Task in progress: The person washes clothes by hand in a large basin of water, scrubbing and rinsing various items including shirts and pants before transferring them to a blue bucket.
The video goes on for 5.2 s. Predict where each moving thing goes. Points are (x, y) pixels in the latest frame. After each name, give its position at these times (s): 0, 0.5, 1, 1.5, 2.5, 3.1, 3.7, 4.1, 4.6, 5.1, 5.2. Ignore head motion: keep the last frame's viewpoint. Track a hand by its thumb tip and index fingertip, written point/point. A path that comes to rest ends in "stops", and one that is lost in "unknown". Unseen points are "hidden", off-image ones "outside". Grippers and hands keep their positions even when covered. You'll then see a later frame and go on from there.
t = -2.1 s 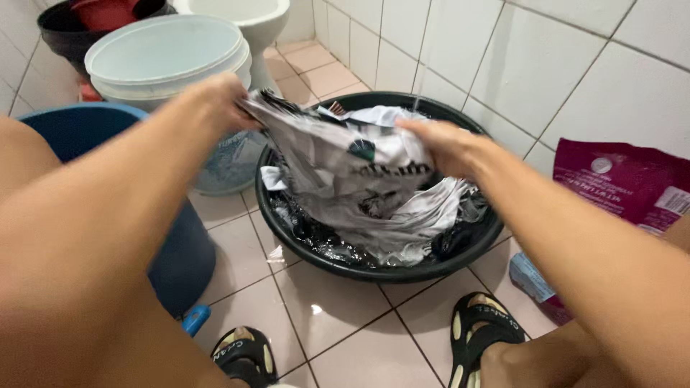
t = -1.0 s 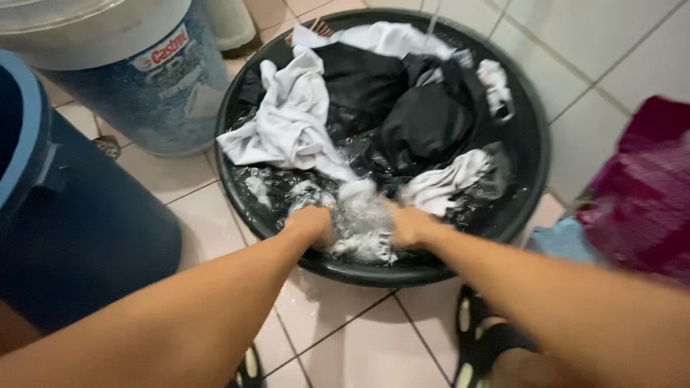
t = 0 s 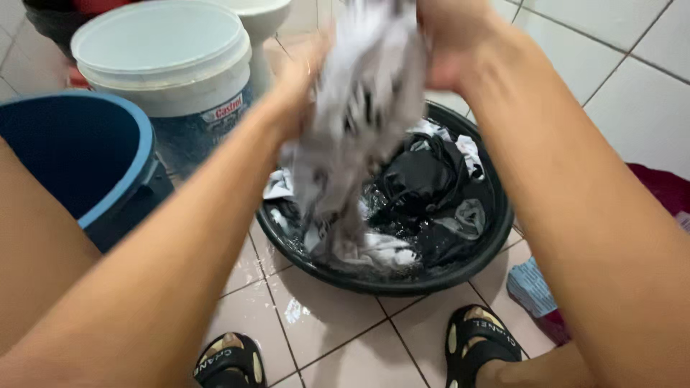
white shirt with black print: (350, 124) (358, 245) (364, 242) (382, 164) (405, 94) (362, 128) (372, 130) (343, 148) (323, 194) (18, 136) (57, 175)
plain white garment: (278, 183) (278, 183) (278, 183) (278, 183) (278, 183) (278, 183) (278, 183) (278, 183) (278, 183) (290, 162) (292, 159)
left hand: (326, 68)/(333, 88) (367, 271)/(367, 257) (369, 268)/(360, 231) (390, 229)/(373, 177) (395, 20)/(380, 25) (379, 67)/(353, 65) (341, 93)/(370, 112) (378, 131)/(382, 153) (335, 169)/(340, 186) outside outside
right hand: (382, 29)/(366, 52) (368, 264)/(370, 242) (381, 247)/(383, 230) (409, 110)/(398, 112) (418, 110)/(406, 119) (376, 198)/(359, 198) (397, 92)/(396, 87) (335, 162)/(332, 142) (333, 182)/(330, 173) (111, 21)/(135, 86) (126, 44)/(145, 94)

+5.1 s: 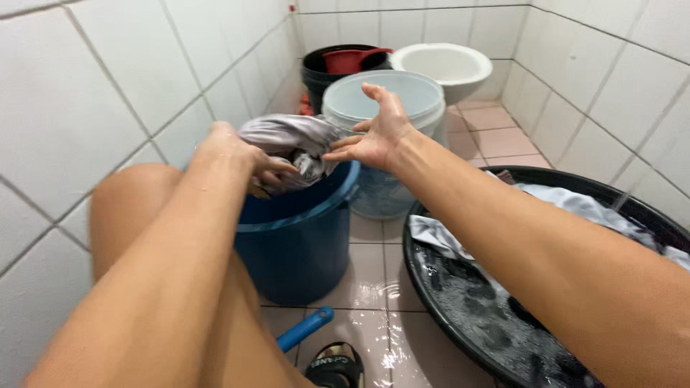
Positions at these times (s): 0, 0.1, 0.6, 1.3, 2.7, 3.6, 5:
white shirt with black print: (289, 149) (293, 177) hidden hidden hidden hidden hidden
maroon and white jersey: hidden hidden hidden (621, 246) (552, 313) (507, 275) (569, 290)
black garment: (594, 247) (586, 245) (558, 241) (579, 223) (576, 235) stops
plain white garment: (478, 208) (476, 206) (467, 199) (534, 198) stops
left hand: (247, 128)/(266, 162) (254, 129)/(264, 163) (485, 242)/(471, 235) (565, 233)/(558, 224) (507, 333)/(506, 289) (522, 222)/(518, 239) (512, 265)/(510, 210)
right hand: (370, 89)/(354, 129) (369, 103)/(355, 135) (557, 239)/(569, 239) (496, 274)/(493, 265) (551, 336)/(559, 321) (630, 240)/(610, 236) (617, 223)/(581, 228)

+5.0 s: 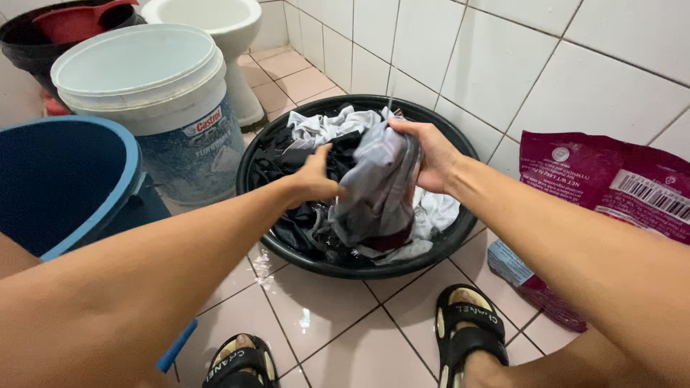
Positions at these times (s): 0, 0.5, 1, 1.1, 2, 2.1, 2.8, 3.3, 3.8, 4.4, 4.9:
maroon and white jersey: (377, 189) (377, 179) (349, 191) (349, 191) (357, 183) (360, 191) (389, 200) (360, 206) (363, 219) (367, 185) (379, 201)
left hand: (346, 188)/(330, 142) (330, 145)/(335, 136) (314, 124)/(318, 129) (307, 119)/(313, 124) (289, 147)/(296, 130) (311, 178)/(304, 163) (354, 137)/(371, 151) (335, 182)/(342, 184) (353, 187)/(333, 180) (335, 182)/(339, 179) (359, 168)/(350, 166)
right hand: (391, 121)/(374, 135) (398, 123)/(399, 122) (389, 218)/(397, 205) (378, 234)/(391, 219) (415, 225)/(422, 208) (405, 219)/(404, 213) (397, 178)/(398, 180) (375, 172)/(369, 172) (391, 165)/(381, 172) (398, 133)/(397, 144) (389, 182)/(389, 170)

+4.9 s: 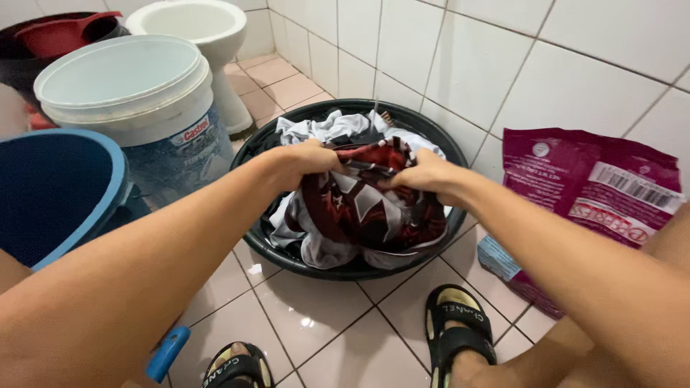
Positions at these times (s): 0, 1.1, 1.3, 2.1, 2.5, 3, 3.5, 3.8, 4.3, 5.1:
maroon and white jersey: (369, 205) (367, 207) (346, 226) (352, 220) (353, 210) (355, 217) (340, 230) (338, 215) (331, 216) (359, 204)
left hand: (348, 173)/(341, 171) (352, 159)/(358, 163) (346, 199)/(320, 185) (334, 160)/(336, 173) (286, 162)/(301, 166) (289, 170)/(302, 173) (352, 167)/(339, 186) (310, 230)/(285, 219) (269, 180)/(278, 176) (273, 136)/(290, 141)
right hand: (378, 186)/(377, 175) (377, 185)/(381, 167) (376, 173)/(364, 169) (374, 167)/(396, 165) (419, 175)/(417, 170) (432, 181)/(432, 177) (365, 228)/(362, 221) (368, 140)/(363, 143) (416, 178)/(417, 178) (428, 131)/(442, 126)

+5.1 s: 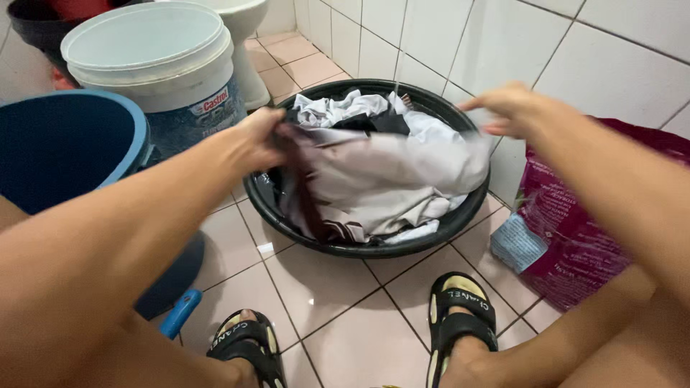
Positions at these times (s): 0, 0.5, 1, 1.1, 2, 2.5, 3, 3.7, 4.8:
maroon and white jersey: (372, 181) (382, 169) (374, 164) (375, 167) (349, 173) (384, 174) (366, 211) (363, 210) (370, 211)
left hand: (289, 107)/(306, 114) (353, 175)/(330, 163) (305, 122)/(292, 113) (303, 117)/(291, 102) (315, 101)/(325, 107) (342, 156)/(339, 135) (355, 224)/(357, 204) (334, 211)/(334, 206) (384, 236)/(374, 233)
right hand: (447, 108)/(462, 104) (390, 110)/(384, 97) (447, 132)/(424, 122) (454, 149)/(434, 131) (364, 177)/(365, 155) (430, 154)/(430, 137) (387, 229)/(390, 213) (396, 222)/(388, 222) (381, 236)/(382, 229)

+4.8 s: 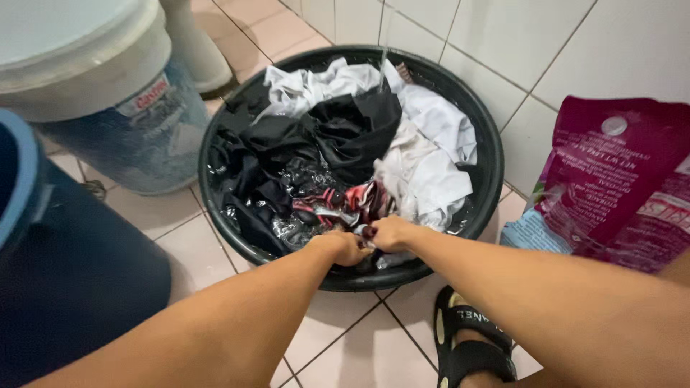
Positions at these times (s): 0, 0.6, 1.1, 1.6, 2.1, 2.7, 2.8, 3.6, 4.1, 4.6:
maroon and white jersey: (356, 216) (382, 178) (402, 141) (413, 154) (335, 69) (391, 139) (398, 117) (379, 188) (207, 184) hidden
left hand: (375, 250)/(363, 243) (380, 258)/(355, 182) (321, 178)/(310, 174) (526, 124)/(466, 45) (245, 41)/(300, 67) (418, 92)/(388, 40) (427, 60)/(392, 33) (400, 150)/(410, 190) (126, 177)/(142, 200) outside
right hand: (372, 243)/(372, 232) (390, 114)/(376, 126) outside/(543, 3) (342, 228)/(368, 155) (370, 25)/(344, 27) (444, 121)/(357, 133) (440, 78)/(376, 96) (356, 167)/(376, 159) (204, 112)/(179, 150) (81, 101)/(118, 144)

